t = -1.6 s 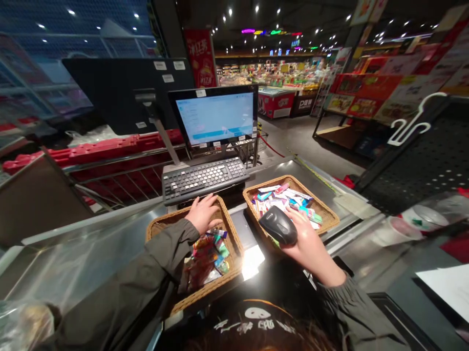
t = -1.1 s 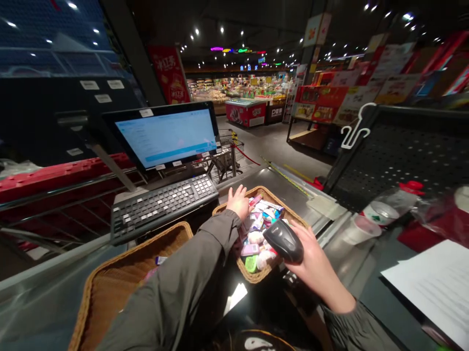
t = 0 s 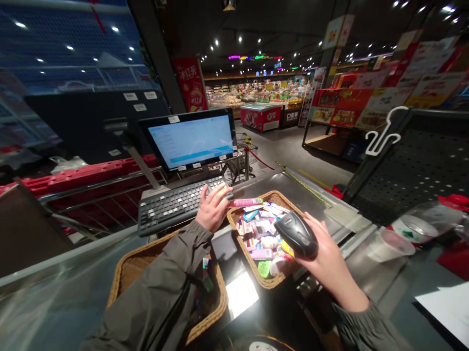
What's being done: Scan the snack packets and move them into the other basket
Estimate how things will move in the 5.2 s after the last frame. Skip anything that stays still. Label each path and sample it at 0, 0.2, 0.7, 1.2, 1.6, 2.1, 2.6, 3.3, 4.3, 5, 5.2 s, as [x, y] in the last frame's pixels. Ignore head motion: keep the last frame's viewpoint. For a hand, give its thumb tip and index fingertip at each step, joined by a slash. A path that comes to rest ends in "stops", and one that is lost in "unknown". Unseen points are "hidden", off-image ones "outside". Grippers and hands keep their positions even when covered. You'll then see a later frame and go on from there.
black handheld barcode scanner: [297, 235] [278, 235] [218, 261] [199, 268] [199, 271] [206, 273] [247, 268] [313, 249] [304, 244] [240, 251] [219, 261]
long pink candy stick pack: [246, 202] [219, 208] [151, 234] [126, 250] [155, 261] [165, 276] hidden hidden hidden hidden hidden
white candy stick pack with blue ends: hidden hidden hidden hidden hidden hidden hidden hidden hidden [200, 208] [177, 216]
left hand: [227, 204]/[229, 207] [197, 214]/[198, 219] [119, 248]/[119, 257] [89, 270]/[92, 276] [129, 271]/[138, 271] [154, 272]/[161, 272] [169, 302]/[175, 275] [265, 210]/[262, 209] [258, 218]/[258, 218] [186, 218]/[186, 214] [162, 228]/[161, 222]
right hand: [295, 249]/[295, 224] [279, 251]/[273, 225] [226, 275]/[210, 246] [208, 287]/[193, 261] [208, 291]/[193, 268] [212, 290]/[201, 268] [250, 283]/[244, 256] [313, 262]/[311, 238] [303, 258]/[302, 234] [244, 266]/[236, 238] [228, 274]/[214, 248]

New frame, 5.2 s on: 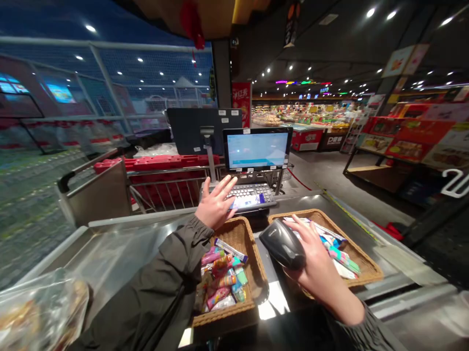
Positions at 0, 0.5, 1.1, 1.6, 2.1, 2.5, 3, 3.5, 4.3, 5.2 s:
black handheld barcode scanner: [282, 244] [264, 247] [261, 250] [259, 249] [301, 256] [373, 268] [413, 281] [381, 263] [273, 235] [257, 244]
white candy stick pack with blue ends: [248, 201] [225, 208] [219, 251] [219, 265] hidden hidden hidden hidden [213, 275] [213, 275]
teal, pink and green candy pack: [344, 259] [344, 259] [344, 259] [344, 259] [344, 259] [344, 259] [344, 259] [326, 224] [242, 193] [222, 204]
left hand: [237, 207]/[236, 202] [214, 216]/[213, 211] [214, 255]/[213, 251] [213, 269]/[213, 264] [232, 268]/[238, 250] [303, 252]/[306, 235] [337, 252]/[337, 248] [310, 223]/[313, 217] [231, 200]/[231, 189] [215, 212]/[213, 203]
right hand: [288, 257]/[279, 232] [270, 263]/[260, 239] [264, 264]/[258, 244] [263, 264]/[257, 245] [303, 271]/[299, 247] [368, 280]/[371, 260] [409, 292]/[415, 270] [377, 274]/[380, 253] [277, 250]/[271, 227] [263, 262]/[254, 237]

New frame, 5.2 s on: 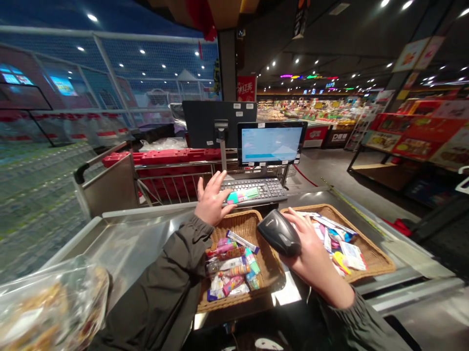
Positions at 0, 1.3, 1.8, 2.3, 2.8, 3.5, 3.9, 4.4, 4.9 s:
black handheld barcode scanner: [279, 233] [268, 246] [334, 253] [387, 263] [375, 252] [331, 228] [309, 232] [303, 235] [292, 234]
teal, pink and green candy pack: [243, 195] [220, 243] stops
flat purple-edged candy box: hidden [315, 232] [315, 232] [315, 232] [311, 217] [278, 184] [264, 184] [256, 185] [247, 194]
left hand: [234, 203]/[232, 194] [210, 238]/[210, 241] [267, 241]/[269, 226] [312, 242]/[311, 223] [307, 227]/[306, 210] [266, 196]/[273, 177] [251, 194]/[258, 175] [243, 197]/[250, 177] [238, 208]/[239, 185]
right hand: [285, 249]/[276, 227] [275, 262]/[266, 242] [332, 267]/[332, 244] [384, 276]/[386, 251] [373, 264]/[374, 242] [325, 241]/[326, 215] [309, 247]/[306, 220] [305, 249]/[298, 222] [297, 250]/[289, 226]

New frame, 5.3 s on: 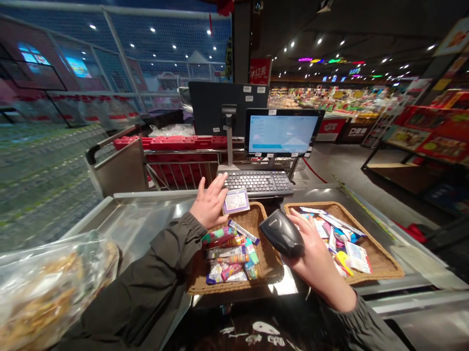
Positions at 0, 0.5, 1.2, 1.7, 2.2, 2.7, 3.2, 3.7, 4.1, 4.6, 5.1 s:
black handheld barcode scanner: [281, 234] [269, 243] [275, 246] [352, 254] [383, 259] [391, 259] [362, 244] [310, 234] [289, 239] [286, 243] [289, 245]
flat purple-edged candy box: [236, 202] [224, 235] [219, 266] hidden hidden hidden hidden [216, 267] stops
dark red and pink snack pack: hidden hidden hidden hidden [311, 229] [324, 227] [319, 199] [277, 187] [256, 189] [252, 191] [253, 196]
left hand: [228, 214]/[229, 193] [216, 248]/[220, 228] [212, 275]/[221, 253] [284, 234]/[287, 224] [310, 220]/[312, 225] [310, 221]/[315, 219] [306, 203]/[305, 195] [264, 194]/[263, 186] [244, 197]/[243, 189] [238, 200]/[239, 192] [242, 205]/[242, 196]
right hand: [287, 250]/[279, 227] [277, 258]/[267, 237] [283, 263]/[273, 242] [347, 267]/[352, 243] [380, 271]/[384, 248] [383, 267]/[392, 247] [356, 256]/[361, 231] [310, 247]/[306, 222] [293, 252]/[283, 225] [291, 258]/[281, 230] [293, 259]/[284, 232]

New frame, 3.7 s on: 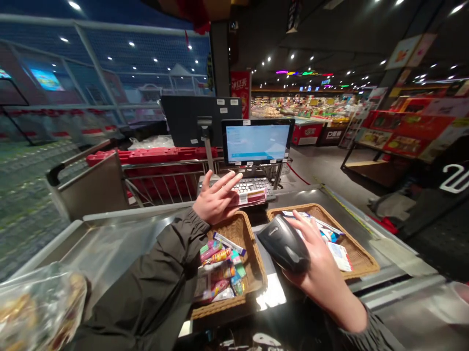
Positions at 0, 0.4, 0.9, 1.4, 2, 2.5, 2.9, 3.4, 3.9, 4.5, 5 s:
black handheld barcode scanner: [284, 244] [263, 252] [261, 256] [264, 258] [263, 259] [267, 262] [297, 265] [365, 261] [365, 255] [342, 237] [280, 239]
dark red and pink snack pack: [251, 198] [231, 202] [228, 204] [229, 209] [227, 239] [224, 259] [228, 255] hidden hidden hidden hidden
egg-shaped candy: [304, 249] [304, 249] [304, 249] [304, 249] [304, 249] [304, 249] [304, 249] [304, 249] [304, 249] [287, 191] [235, 190]
left hand: [239, 205]/[238, 198] [219, 211]/[218, 203] [214, 214]/[214, 205] [219, 219]/[219, 210] [218, 248]/[218, 240] [216, 266]/[221, 254] [224, 263]/[227, 249] [292, 244]/[293, 237] [301, 241]/[301, 243] [275, 187]/[273, 192] [221, 188]/[224, 193]
right hand: [284, 257]/[279, 232] [269, 265]/[257, 238] [267, 271]/[255, 243] [269, 272]/[258, 245] [270, 276]/[259, 250] [274, 277]/[263, 256] [302, 281]/[294, 256] [362, 273]/[364, 251] [363, 266]/[366, 245] [333, 246]/[342, 221] [281, 252]/[276, 228]

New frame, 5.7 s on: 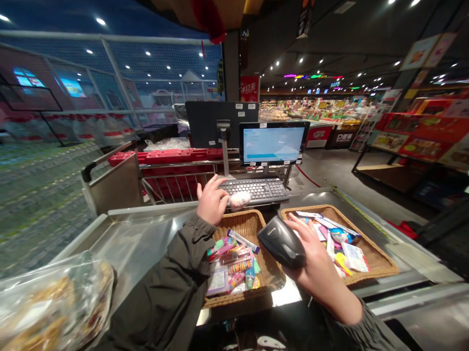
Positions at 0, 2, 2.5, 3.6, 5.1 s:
black handheld barcode scanner: [281, 243] [377, 249] [372, 244] [285, 242] [302, 247]
egg-shaped candy: [239, 200] [230, 235] stops
small pink and purple candy box: [319, 253] [319, 253] [316, 203] [242, 195] [265, 268]
left hand: [227, 197]/[229, 202] [313, 253]/[313, 246] [307, 208]/[308, 199] [235, 200]/[235, 186] [262, 254]/[260, 258]
right hand: [286, 258]/[276, 232] [370, 258]/[378, 240] [363, 252]/[372, 232] [291, 255]/[280, 229] [304, 262]/[299, 240]

